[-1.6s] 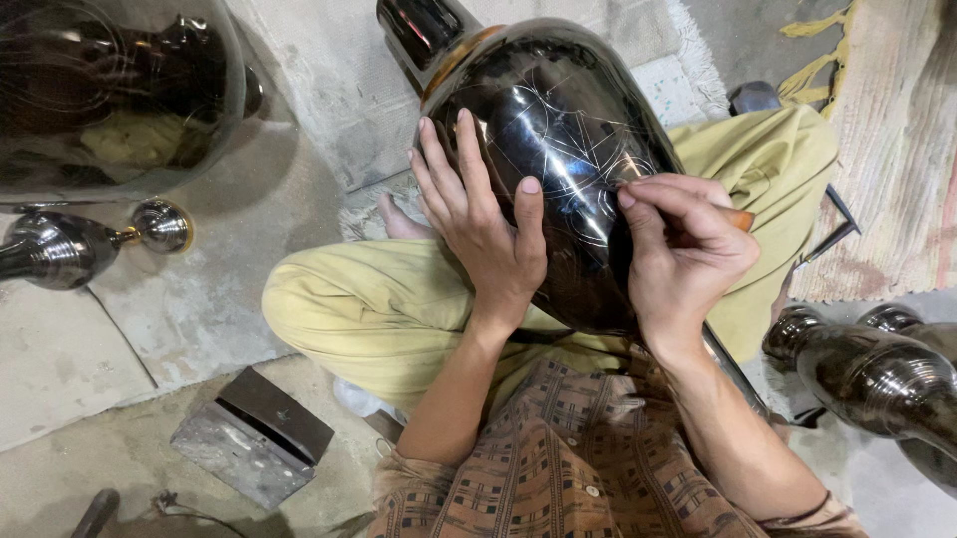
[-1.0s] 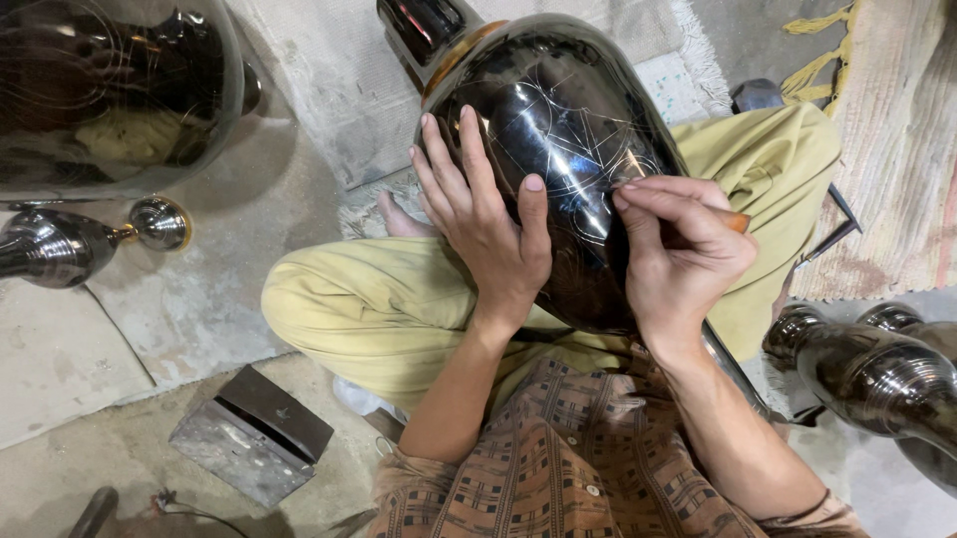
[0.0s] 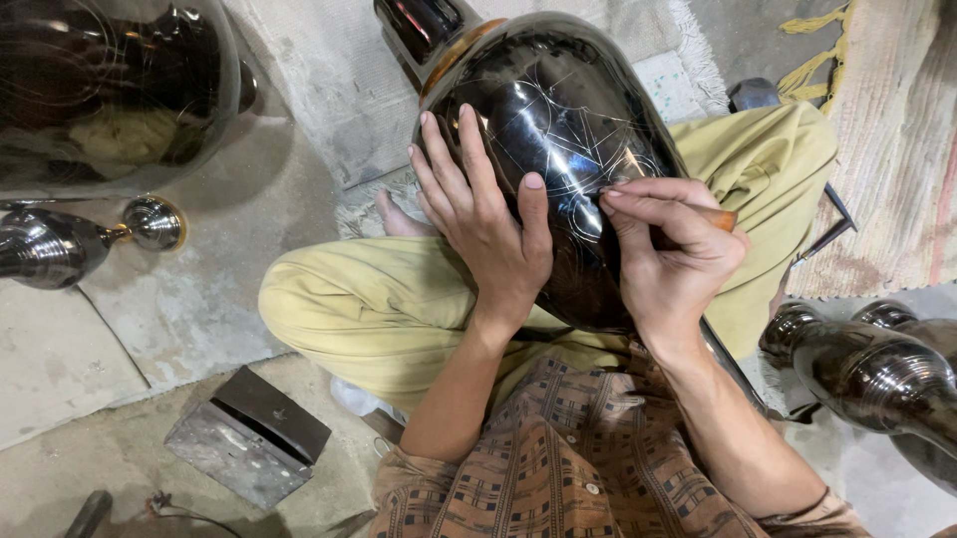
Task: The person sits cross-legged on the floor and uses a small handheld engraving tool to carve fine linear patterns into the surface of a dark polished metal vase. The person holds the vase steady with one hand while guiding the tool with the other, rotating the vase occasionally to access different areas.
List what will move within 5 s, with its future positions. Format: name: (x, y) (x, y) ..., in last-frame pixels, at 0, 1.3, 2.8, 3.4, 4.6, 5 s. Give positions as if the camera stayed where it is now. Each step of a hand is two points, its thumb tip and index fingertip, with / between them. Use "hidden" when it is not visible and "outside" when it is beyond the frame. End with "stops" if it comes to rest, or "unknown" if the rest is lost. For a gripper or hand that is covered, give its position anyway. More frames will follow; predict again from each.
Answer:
dark polished engraved metal vase: (553, 167) (555, 168) (590, 179) (573, 166) (568, 161) (568, 159)
engraving tool with orange wooden handle: (688, 212) (681, 216) (850, 228) (726, 169) stops
left hand: (531, 175)/(465, 110) (532, 175)/(467, 112) (501, 169)/(423, 127) (502, 157)/(419, 113) stops
right hand: (615, 200)/(614, 194) (606, 203)/(605, 202) (763, 244)/(791, 197) (644, 159)/(655, 152) (641, 161)/(645, 154) (639, 159)/(644, 157)

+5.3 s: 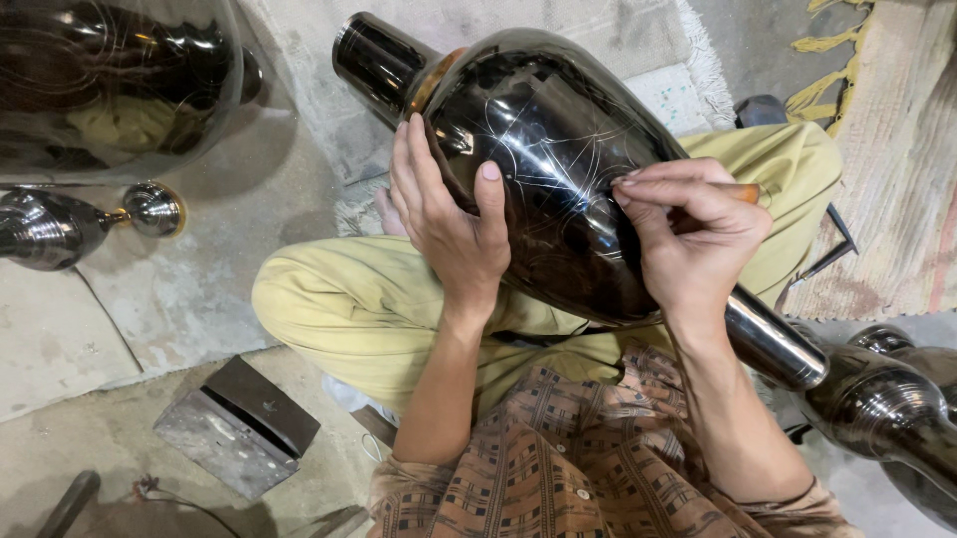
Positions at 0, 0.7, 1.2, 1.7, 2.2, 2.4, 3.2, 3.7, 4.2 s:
dark polished engraved metal vase: (556, 176) (554, 176) (557, 179) (565, 203) (550, 209) (552, 208) (532, 208) stops
engraving tool with orange wooden handle: (703, 191) (700, 190) (704, 194) (759, 278) (688, 335) (658, 355) (767, 298) (658, 214) (654, 216)
left hand: (492, 166)/(414, 118) (492, 166)/(412, 119) (495, 166)/(416, 116) (485, 158)/(413, 101) (501, 129)/(449, 48) (532, 119)/(509, 28) (609, 337)/(630, 338) (499, 244)/(449, 178) (495, 244)/(445, 173)
right hand: (624, 186)/(628, 185) (623, 187)/(627, 185) (625, 191)/(628, 197) (688, 277)/(702, 246) (636, 351)/(658, 300) (614, 373)/(631, 336) (714, 315)/(708, 283) (588, 210)/(602, 194) (587, 206)/(598, 205)

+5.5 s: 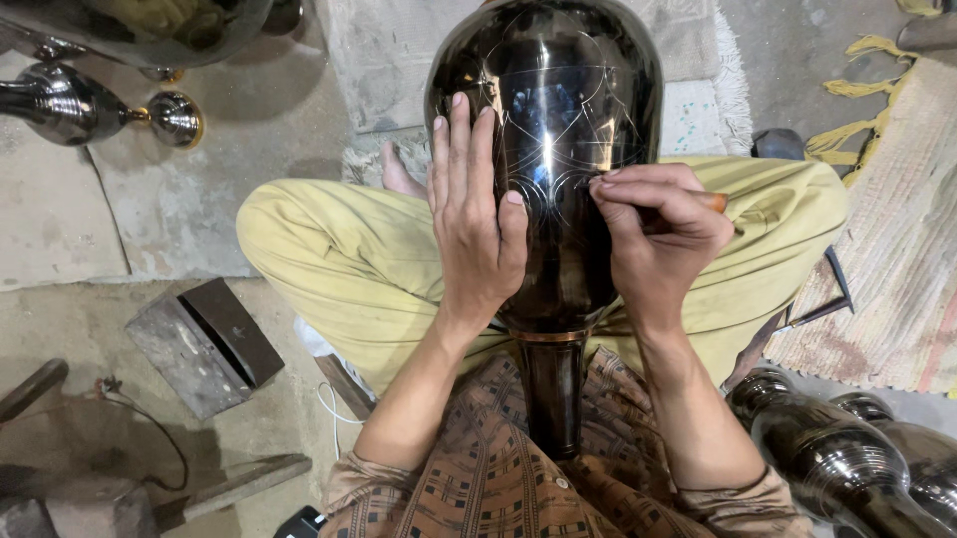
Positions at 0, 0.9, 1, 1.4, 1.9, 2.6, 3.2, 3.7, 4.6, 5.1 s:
dark polished engraved metal vase: (547, 157) (552, 162) (551, 163) (557, 166) (561, 162) (567, 162) (573, 159) (569, 159) (569, 157) (579, 155)
engraving tool with orange wooden handle: (670, 196) (674, 186) (672, 184) (674, 177) (675, 166) (679, 169) (682, 166) (682, 169) (692, 177) (713, 181)
left hand: (511, 192)/(481, 112) (513, 194)/(485, 109) (513, 196)/(484, 107) (515, 193)/(485, 112) (512, 179)/(486, 109) (514, 181)/(493, 111) (515, 179)/(494, 108) (514, 177)/(490, 105) (517, 176)/(493, 104) (527, 173)/(492, 85)
right hand: (596, 185)/(602, 188) (601, 191)/(606, 195) (603, 192)/(607, 199) (612, 187)/(610, 194) (609, 187)/(611, 197) (608, 188)/(615, 199) (614, 192)/(620, 206) (616, 196)/(623, 208) (641, 206)/(638, 219) (661, 196)/(675, 185)

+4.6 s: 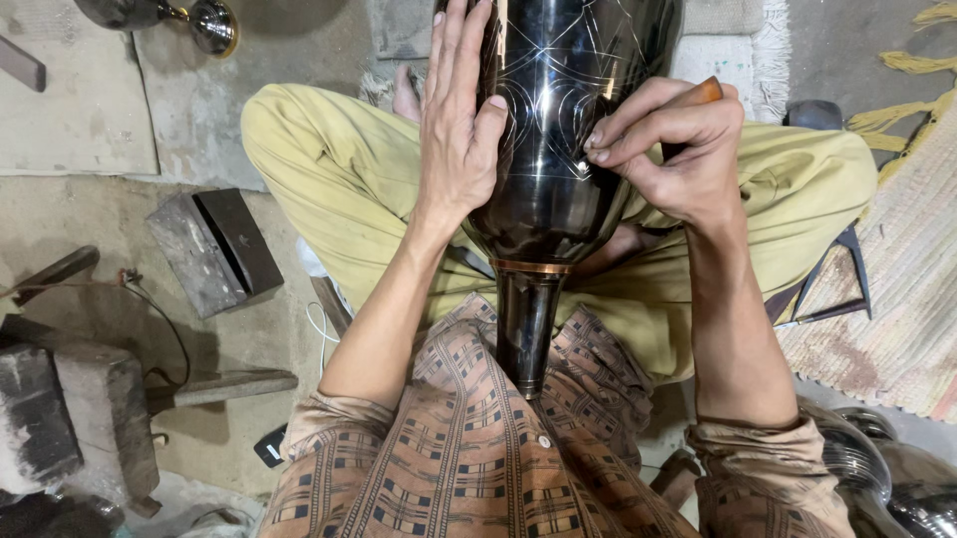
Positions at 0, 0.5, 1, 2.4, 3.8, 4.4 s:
engraving tool with orange wooden handle: (667, 114) (690, 123) (706, 92) (643, 15) (665, 54) (672, 79)
left hand: (496, 101)/(477, 16) (500, 92)/outside outside (479, 18)/outside stops
right hand: (613, 143)/(605, 153) (636, 137)/(650, 122) (664, 86)/(676, 61) (568, 68)/(560, 59) (588, 81)/(584, 77) (591, 90)/(589, 89)

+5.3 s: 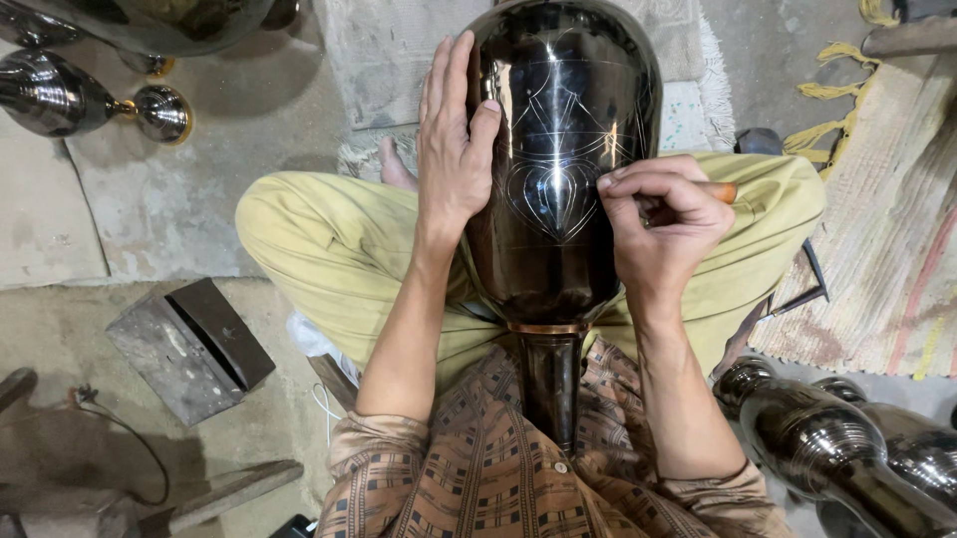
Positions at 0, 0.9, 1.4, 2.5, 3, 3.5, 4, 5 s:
engraving tool with orange wooden handle: (677, 188) (662, 213) (657, 224) (645, 237) (639, 250) (646, 245) (683, 139) (742, 217)
right hand: (602, 178)/(612, 188) (592, 195)/(602, 205) (586, 206)/(594, 217) (577, 216)/(581, 228) (574, 228)/(571, 243) (582, 231)/(584, 242) (663, 119)/(644, 158) (702, 203)/(723, 171)

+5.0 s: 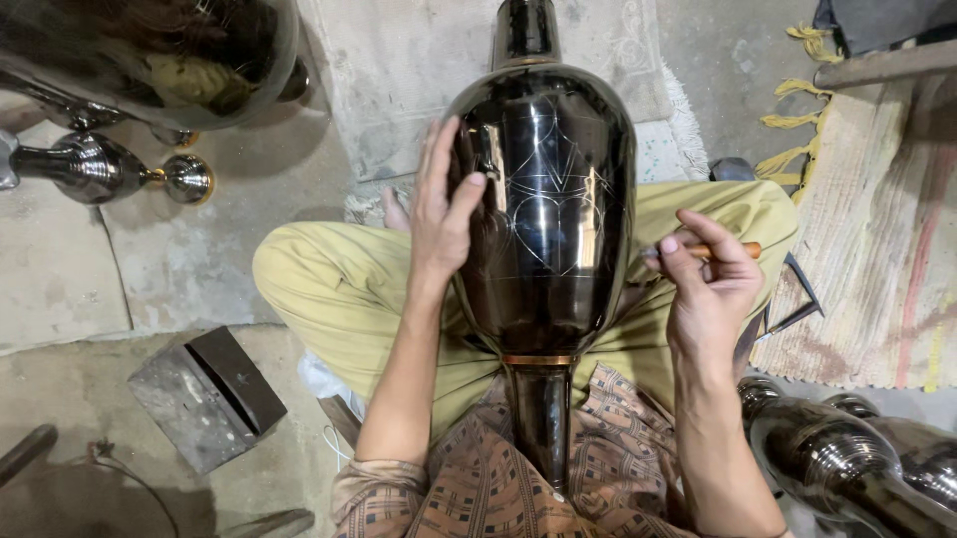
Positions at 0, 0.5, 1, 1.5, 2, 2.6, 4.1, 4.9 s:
dark polished engraved metal vase: (538, 206) (534, 211) (523, 206) stops
engraving tool with orange wooden handle: (703, 251) (639, 221) (646, 214) (631, 216) (630, 215) (622, 218) (616, 217) (616, 210)
left hand: (477, 172)/(447, 119) (447, 192)/(441, 140) (613, 414)/(613, 385) (524, 281)/(458, 213) (522, 277)/(457, 209) stops
right hand: (667, 240)/(682, 212) (586, 211)/(601, 193) (615, 205)/(627, 192) (577, 206)/(590, 195) (572, 204)/(584, 194) (571, 208)/(568, 206) (564, 217)/(559, 218) (573, 222)/(564, 226)

